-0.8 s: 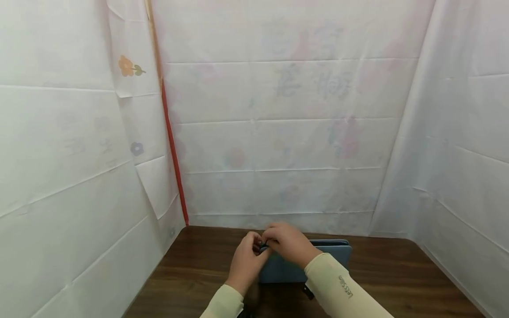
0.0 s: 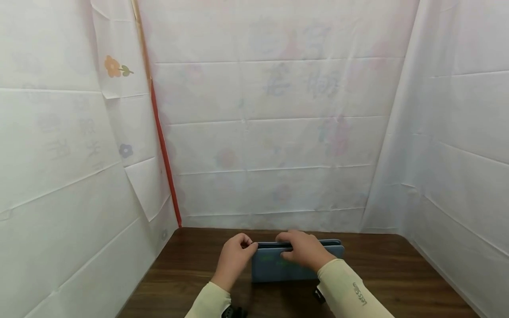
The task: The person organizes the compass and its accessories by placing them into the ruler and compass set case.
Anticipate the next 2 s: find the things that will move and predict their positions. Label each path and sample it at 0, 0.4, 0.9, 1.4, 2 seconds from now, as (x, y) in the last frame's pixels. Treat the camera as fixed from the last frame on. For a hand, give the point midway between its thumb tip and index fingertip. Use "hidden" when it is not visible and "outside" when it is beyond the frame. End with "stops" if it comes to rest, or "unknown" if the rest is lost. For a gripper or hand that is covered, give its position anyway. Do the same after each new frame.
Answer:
left hand: (247, 247) (240, 254) (242, 266) (239, 282) (259, 271)
right hand: (271, 253) (271, 251) (270, 250) (271, 251) (272, 267)

